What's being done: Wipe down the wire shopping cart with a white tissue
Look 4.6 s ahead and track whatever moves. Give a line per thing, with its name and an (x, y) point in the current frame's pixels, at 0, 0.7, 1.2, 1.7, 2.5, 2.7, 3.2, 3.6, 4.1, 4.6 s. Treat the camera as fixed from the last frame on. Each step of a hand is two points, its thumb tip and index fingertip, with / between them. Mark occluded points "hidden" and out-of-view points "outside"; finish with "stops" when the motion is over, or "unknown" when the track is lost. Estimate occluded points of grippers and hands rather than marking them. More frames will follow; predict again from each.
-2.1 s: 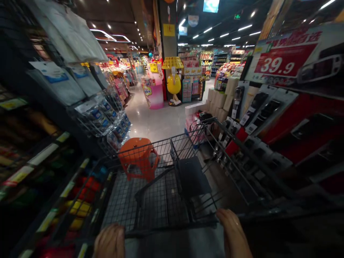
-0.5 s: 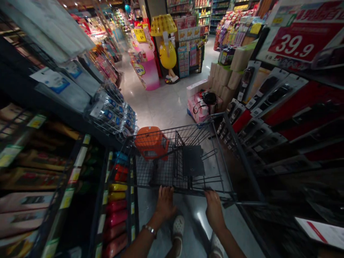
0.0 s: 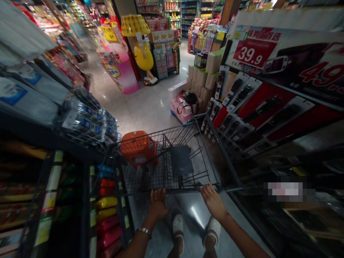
white tissue: hidden hidden (237, 181) (244, 190) (224, 158) (216, 142) (224, 157) (228, 172) (218, 141) (230, 177)
left hand: (168, 207)/(165, 190) (167, 207)/(164, 189) (164, 207)/(162, 190) (156, 217)/(152, 205) (221, 206)/(225, 197) (222, 208)/(225, 199) (222, 208)/(226, 199) (224, 206)/(227, 198) (224, 209)/(228, 196) (211, 187)/(208, 182)
right hand: (206, 196)/(199, 189) (222, 199)/(210, 188) (246, 194)/(233, 182) (246, 200)/(244, 189) (227, 165)/(219, 160) (218, 148)/(212, 146) (228, 163)/(221, 158) (234, 180)/(225, 174) (218, 143)/(213, 141) (232, 177)/(226, 173)

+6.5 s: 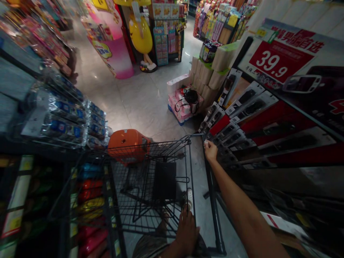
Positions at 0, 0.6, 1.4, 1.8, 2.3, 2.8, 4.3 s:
white tissue: (206, 144) (202, 154) (190, 143) (191, 172) (193, 176) (193, 196) (194, 205)
right hand: (205, 141)/(203, 141) (203, 164)/(196, 160) (189, 145)/(187, 145) (192, 173)/(188, 172) (193, 177)/(190, 176) (195, 198)/(190, 197) (194, 208)/(191, 206)

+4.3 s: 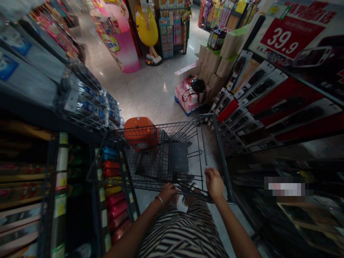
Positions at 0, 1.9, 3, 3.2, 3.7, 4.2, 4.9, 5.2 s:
white tissue: (206, 171) (204, 170) (199, 147) (197, 138) (198, 126) (197, 135) (202, 165) hidden
right hand: (207, 172)/(203, 172) (207, 179)/(199, 174) (197, 155)/(194, 152) (197, 145)/(195, 142) (194, 130)/(193, 128) (196, 141)/(193, 136) (202, 173)/(198, 171) (205, 188)/(200, 187)

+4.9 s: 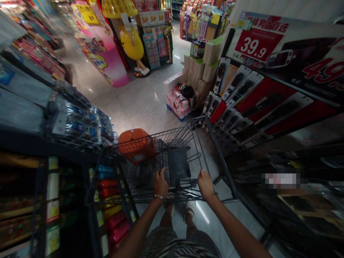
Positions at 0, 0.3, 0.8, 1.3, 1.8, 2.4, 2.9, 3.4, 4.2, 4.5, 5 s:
left hand: (162, 180)/(165, 168) (162, 185)/(162, 173) (163, 186)/(162, 176) (165, 186)/(163, 177) (166, 187)/(164, 179) (168, 187)/(166, 179) (168, 186)/(165, 178) (167, 188)/(166, 181) (166, 180)/(161, 166) (166, 182)/(164, 171) (167, 181)/(166, 172)
right hand: (202, 178)/(198, 177) (207, 193)/(202, 192) (202, 169)/(199, 168) (204, 192)/(201, 193) (196, 185)/(194, 185) (194, 184)/(194, 185) (202, 185)/(202, 186) (193, 182)/(192, 185) (198, 163)/(195, 161) (190, 162)/(189, 164) (200, 162)/(199, 163)

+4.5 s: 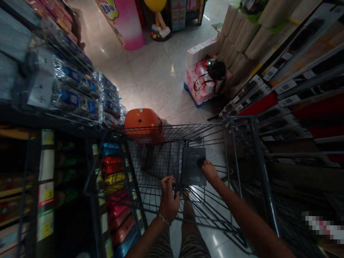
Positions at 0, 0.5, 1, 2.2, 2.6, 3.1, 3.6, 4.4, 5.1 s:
white tissue: hidden hidden hidden (192, 166) (189, 148) (186, 168) (198, 148) (204, 133) (204, 140)
left hand: (175, 193)/(175, 178) (176, 192)/(176, 180) (177, 193)/(178, 181) (173, 169)/(180, 163) (175, 168)/(181, 163) (176, 167)/(181, 163) (178, 166)/(183, 160) (177, 167)/(184, 160) (178, 170)/(185, 163)
right hand: (205, 167)/(203, 168) (221, 175)/(219, 175) (212, 172)/(211, 173) (196, 172)/(193, 163) (191, 155)/(188, 146) (188, 181)/(182, 173) (199, 154)/(197, 145) (204, 140)/(202, 135) (204, 149)/(201, 145)

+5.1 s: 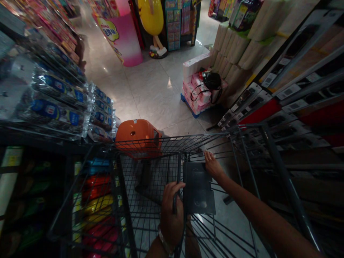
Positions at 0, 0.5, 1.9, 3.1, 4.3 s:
wire shopping cart: (172, 193) (175, 193) (175, 191) (178, 184) (175, 176)
white tissue: (206, 152) (210, 150) (228, 143) hidden (248, 122)
right hand: (207, 164)/(203, 158) (212, 161)/(207, 154) (227, 151)/(225, 151) (208, 149)/(207, 148) (231, 127)/(230, 128)

